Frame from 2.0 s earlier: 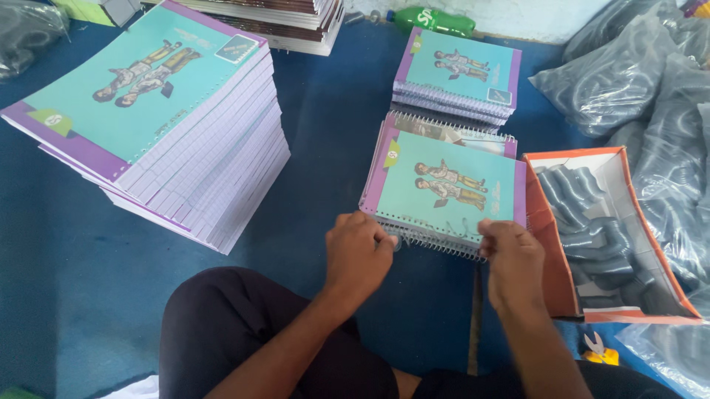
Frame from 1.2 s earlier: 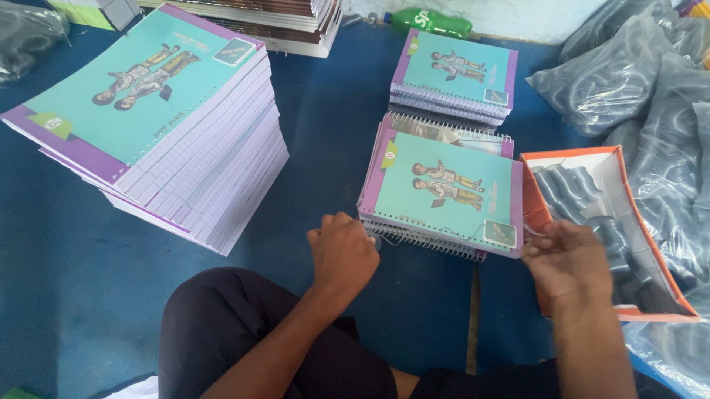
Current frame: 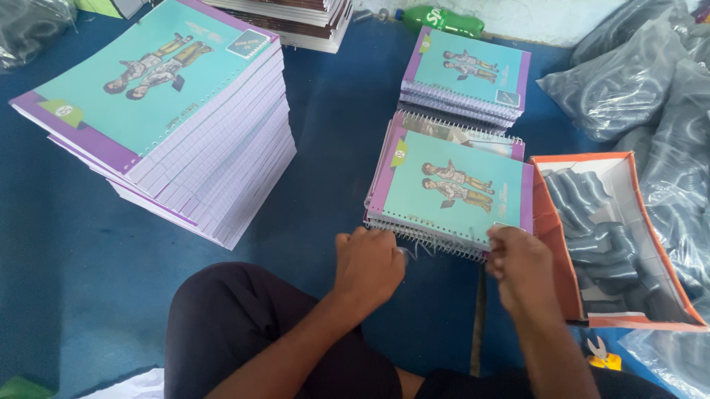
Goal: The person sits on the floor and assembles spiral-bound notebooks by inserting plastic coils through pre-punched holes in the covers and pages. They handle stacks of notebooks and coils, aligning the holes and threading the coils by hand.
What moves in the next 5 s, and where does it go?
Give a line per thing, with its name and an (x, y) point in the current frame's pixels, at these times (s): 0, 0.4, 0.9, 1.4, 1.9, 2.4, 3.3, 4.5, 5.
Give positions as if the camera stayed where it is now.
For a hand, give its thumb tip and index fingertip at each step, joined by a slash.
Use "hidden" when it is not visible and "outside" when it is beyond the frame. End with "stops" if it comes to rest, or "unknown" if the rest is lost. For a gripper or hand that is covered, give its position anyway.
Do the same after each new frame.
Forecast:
clear plastic spiral coil: (446, 244) (465, 243) (458, 244) (419, 249) (405, 256) (410, 249) (431, 235) (426, 235) (453, 233)
left hand: (397, 249)/(390, 259) (388, 250)/(381, 254) (380, 249)/(372, 255) (401, 250)/(394, 262) (402, 247)/(399, 259) (410, 244)/(404, 257) (413, 238)/(416, 238) (409, 241)/(410, 247) (401, 241)/(391, 249)
right hand: (497, 231)/(494, 239) (567, 227)/(566, 230) (553, 225)/(558, 231) (445, 246)/(444, 248) (413, 273)/(412, 258) (417, 263)/(417, 251) (440, 244)/(446, 241) (438, 247)/(436, 244) (506, 227)/(505, 236)

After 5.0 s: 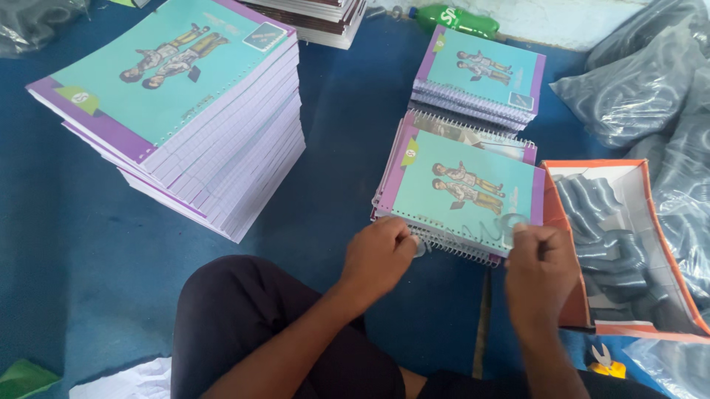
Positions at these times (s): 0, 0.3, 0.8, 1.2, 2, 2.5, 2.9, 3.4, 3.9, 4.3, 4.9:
clear plastic spiral coil: (466, 234) (484, 238) (503, 239) (475, 237) (425, 243) (428, 244) (425, 237) (437, 231) (435, 229) (435, 235) (443, 239)
left hand: (413, 239)/(402, 247) (401, 243)/(395, 247) (379, 236)/(372, 239) (394, 245)/(382, 251) (412, 240)/(408, 253) (417, 241)/(412, 255) (426, 244)/(417, 253) (442, 257)/(434, 255) (427, 240)/(425, 226) (420, 235)/(423, 225) (428, 236)/(430, 229)
right hand: (521, 229)/(519, 239) (597, 229)/(593, 237) (662, 243)/(658, 252) (578, 227)/(574, 233) (433, 262)/(436, 251) (426, 263)/(426, 247) (441, 252)/(434, 244) (452, 243)/(442, 254) (449, 251)/(445, 253) (447, 256)/(444, 263) (455, 254)/(452, 257)

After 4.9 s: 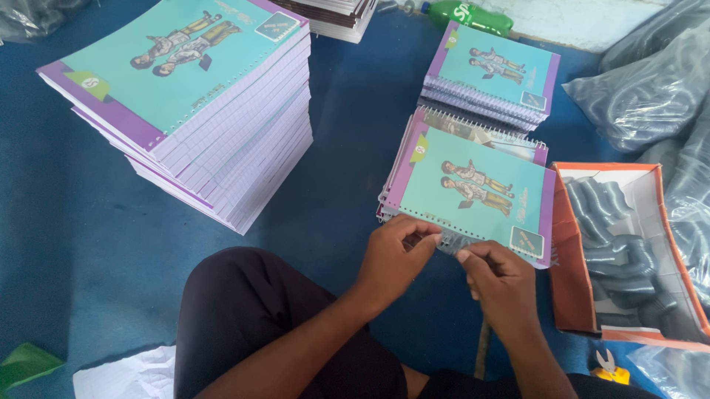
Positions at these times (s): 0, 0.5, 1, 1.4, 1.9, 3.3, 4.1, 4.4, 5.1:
clear plastic spiral coil: (450, 241) (449, 239) (473, 230) (493, 230) (445, 231) (457, 263) (464, 248) (470, 254) (491, 223)
left hand: (436, 238)/(438, 231) (419, 233)/(412, 231) (385, 218)/(375, 219) (368, 208)/(357, 210) (398, 213)/(386, 214) (453, 271)/(445, 268) (452, 255)/(450, 247) (448, 262)/(451, 244) (405, 202)/(407, 203)
right hand: (463, 256)/(460, 259) (475, 249)/(470, 257) (570, 237)/(565, 241) (641, 245)/(637, 250) (500, 250)/(490, 258) (468, 250)/(457, 248) (473, 253)/(472, 246) (479, 253)/(476, 247) (595, 243)/(582, 244)

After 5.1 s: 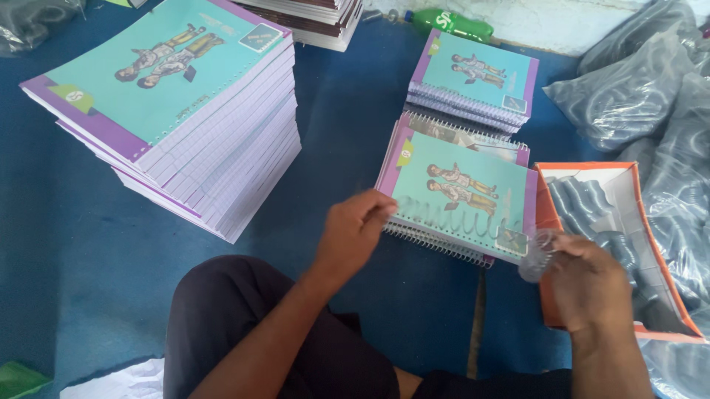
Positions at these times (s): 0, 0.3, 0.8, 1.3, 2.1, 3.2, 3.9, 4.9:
clear plastic spiral coil: (475, 225) (468, 205) (463, 207) (448, 213) (458, 208) (396, 239) (402, 227) (370, 215)
left hand: (392, 207)/(394, 207) (329, 165)/(330, 166) (276, 173)/(277, 168) (208, 177)/(211, 175) (258, 176)/(262, 175) (410, 252)/(414, 229) (392, 244)/(390, 215) (370, 226)/(373, 211)
right hand: (573, 242)/(561, 244) (636, 244)/(628, 243) (672, 249)/(656, 248) (692, 261)/(677, 259) (677, 245)/(664, 242) (410, 235)/(411, 238) (452, 237)/(439, 228) (380, 236)/(387, 220)

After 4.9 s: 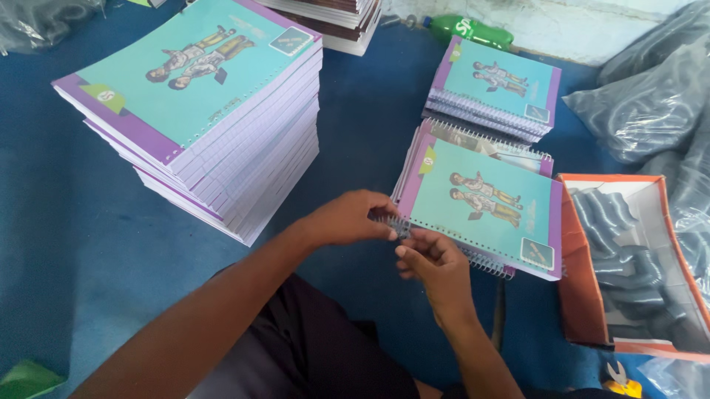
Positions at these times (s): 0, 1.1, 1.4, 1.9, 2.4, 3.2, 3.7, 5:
clear plastic spiral coil: (393, 225) (385, 227) (384, 221) (388, 220) (388, 222) (370, 228) (361, 229) (366, 228)
left hand: (393, 236)/(396, 221) (390, 233)/(397, 230) (392, 240)/(395, 230) (394, 240)/(401, 226) (391, 240)/(397, 222) (385, 240)/(397, 218) (389, 214)/(388, 212) (389, 210)/(388, 227)
right hand: (404, 247)/(410, 230) (398, 235)/(398, 226) (403, 234)/(401, 233) (407, 219)/(405, 244) (412, 226)/(416, 244) (390, 236)/(386, 235) (393, 228)/(386, 226) (394, 218)/(385, 225)

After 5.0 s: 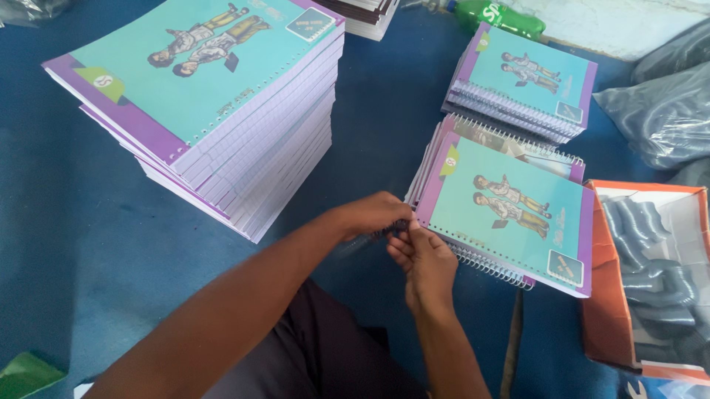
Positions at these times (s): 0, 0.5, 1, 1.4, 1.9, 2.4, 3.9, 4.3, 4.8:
left hand: (411, 213)/(408, 231) (415, 209)/(414, 227) (416, 207)/(415, 223) (417, 209)/(417, 222) (416, 206)/(417, 223) (417, 208)/(414, 223) (418, 197)/(417, 174) (423, 200)/(425, 170) (425, 196)/(417, 187)

